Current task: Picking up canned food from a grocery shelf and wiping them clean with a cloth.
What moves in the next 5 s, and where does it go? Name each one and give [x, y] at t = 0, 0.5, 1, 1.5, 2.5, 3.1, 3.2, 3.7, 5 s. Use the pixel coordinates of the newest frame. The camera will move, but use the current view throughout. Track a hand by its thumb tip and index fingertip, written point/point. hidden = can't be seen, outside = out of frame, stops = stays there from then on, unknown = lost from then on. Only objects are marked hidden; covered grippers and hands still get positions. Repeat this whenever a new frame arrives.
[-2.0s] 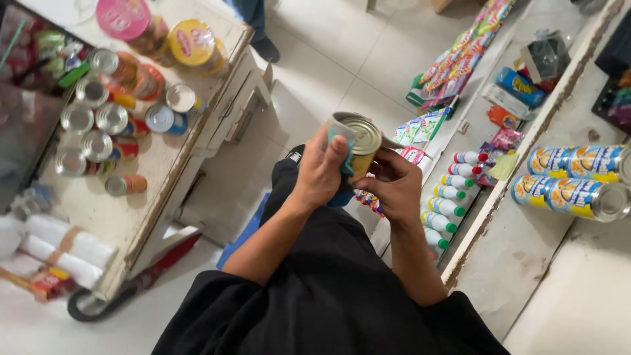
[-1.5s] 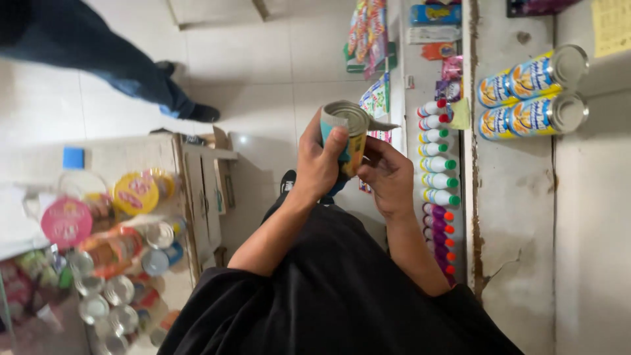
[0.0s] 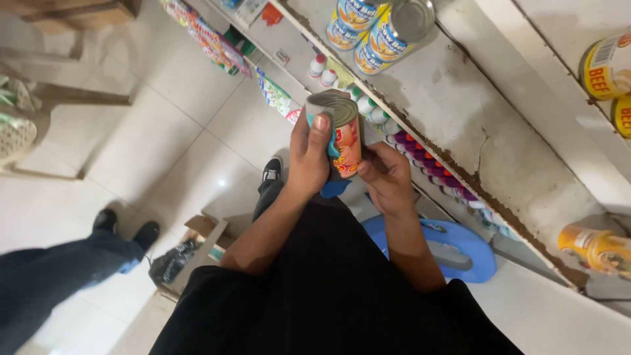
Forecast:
orange Holiday beef loaf can: [343, 138] [331, 151] [340, 147] [355, 75] [267, 99] [229, 164] [231, 175] [227, 206] [249, 189]
teal, grey and blue cloth: [326, 140] [309, 153] [316, 151] [340, 82] [268, 116] [244, 190] [245, 200] [243, 228] [262, 221]
left hand: [323, 117]/[341, 105] [309, 117]/[346, 113] [318, 88]/[352, 112] [323, 23]/[360, 24] [231, 103]/[258, 93] [219, 182]/[189, 164] [217, 198]/[180, 176] [223, 225]/[189, 210] [259, 204]/[226, 193]
right hand: [358, 166]/[356, 155] [327, 182]/[327, 176] [351, 174]/[339, 175] [352, 113]/[370, 92] [305, 87]/[286, 90] [270, 174]/[243, 146] [271, 187]/[242, 154] [265, 209]/[235, 181] [277, 157]/[265, 172]

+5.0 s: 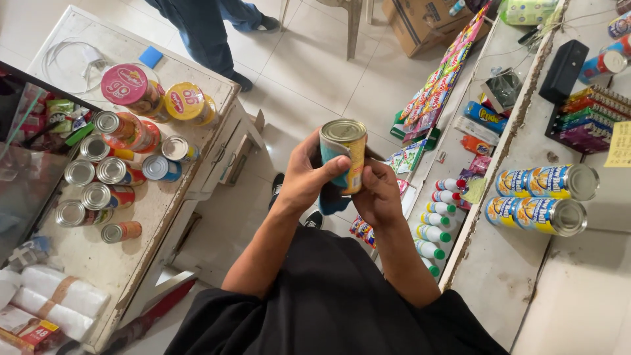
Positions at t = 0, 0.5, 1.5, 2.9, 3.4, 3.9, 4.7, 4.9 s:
orange Holiday beef loaf can: [346, 153] [348, 148] [341, 156] [331, 143] [347, 166] [340, 155] [334, 159] [336, 148]
teal, grey and blue cloth: [333, 168] [337, 171] [328, 176] [327, 165] [334, 184] [329, 175] [324, 181] [331, 173]
left hand: [355, 161]/[350, 133] [367, 174]/[348, 120] [360, 169]/[351, 144] [354, 158]/[340, 129] [362, 193]/[362, 131] [354, 178]/[351, 118] [346, 177]/[346, 122] [355, 168]/[345, 117]
right hand: [371, 172]/[352, 164] [357, 170]/[351, 152] [371, 163]/[348, 160] [351, 171]/[351, 151] [374, 185]/[352, 162] [369, 176]/[346, 164] [370, 167]/[343, 154] [368, 169]/[348, 148]

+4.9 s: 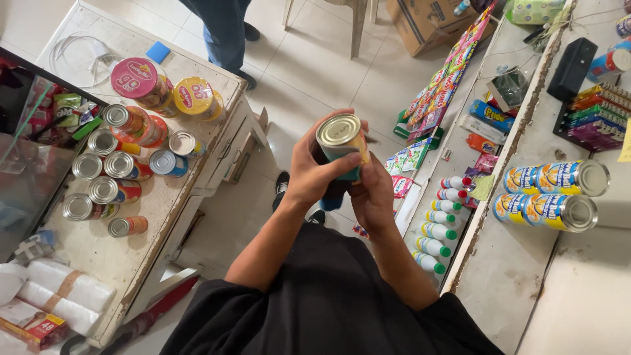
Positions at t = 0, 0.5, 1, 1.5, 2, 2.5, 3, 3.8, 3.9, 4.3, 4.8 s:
orange Holiday beef loaf can: [342, 143] [345, 151] [335, 153] [341, 148] [340, 152] [346, 151] [359, 153] [350, 155] [356, 160] [361, 157] [367, 150]
teal, grey and blue cloth: [337, 168] [337, 173] [332, 174] [337, 172] [340, 173] [345, 173] [353, 176] [353, 178] [360, 188] [365, 183] [367, 166]
left hand: [362, 162]/[351, 111] [364, 171]/[354, 112] [353, 162]/[347, 112] [365, 168]/[351, 110] [359, 168]/[349, 114] [367, 167]/[353, 110] [379, 169]/[353, 99] [371, 171]/[367, 127] [373, 182]/[375, 133] [382, 172]/[385, 124] [388, 156]/[388, 115]
right hand: [374, 165]/[353, 144] [377, 159]/[350, 144] [367, 167]/[341, 168] [364, 175]/[348, 157] [369, 169]/[351, 168] [373, 169]/[355, 155] [379, 174]/[374, 149] [386, 158]/[356, 154] [391, 160]/[359, 158] [401, 167]/[366, 154] [388, 172]/[368, 165]

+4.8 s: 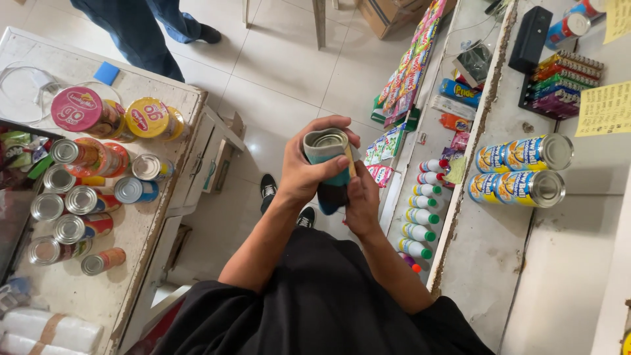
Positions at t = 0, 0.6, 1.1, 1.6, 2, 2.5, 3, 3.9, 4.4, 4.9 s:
orange Holiday beef loaf can: [330, 156] [343, 157] [366, 162] [393, 157] [377, 164] [347, 161] [292, 161] [225, 135] [268, 145] [264, 169]
teal, grey and blue cloth: [330, 175] [342, 170] [363, 175] [381, 177] [362, 176] [333, 172] [279, 171] [204, 142] [248, 162] [250, 186]
left hand: [349, 162]/[345, 119] [360, 156]/[345, 111] [383, 173]/[379, 103] [397, 165]/[365, 99] [372, 150]/[361, 114] [324, 145]/[325, 143] [270, 145]/[278, 116] [174, 107]/[201, 81] [232, 149]/[226, 109] [241, 173]/[222, 130]
right hand: [355, 175]/[337, 169] [368, 179]/[349, 163] [376, 193]/[370, 165] [402, 180]/[394, 159] [375, 179]/[372, 160] [344, 170]/[342, 163] [300, 163]/[294, 176] [238, 149]/[242, 131] [282, 150]/[283, 122] [272, 181]/[271, 154]

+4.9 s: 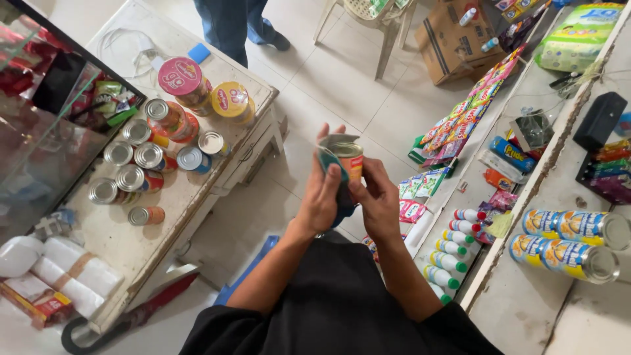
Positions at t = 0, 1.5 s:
orange Holiday beef loaf can: [348, 168] [330, 190]
teal, grey and blue cloth: [336, 179] [311, 189]
left hand: [335, 165]/[324, 123] [307, 171]/[315, 125]
right hand: [349, 181]/[351, 157] [351, 186]/[335, 169]

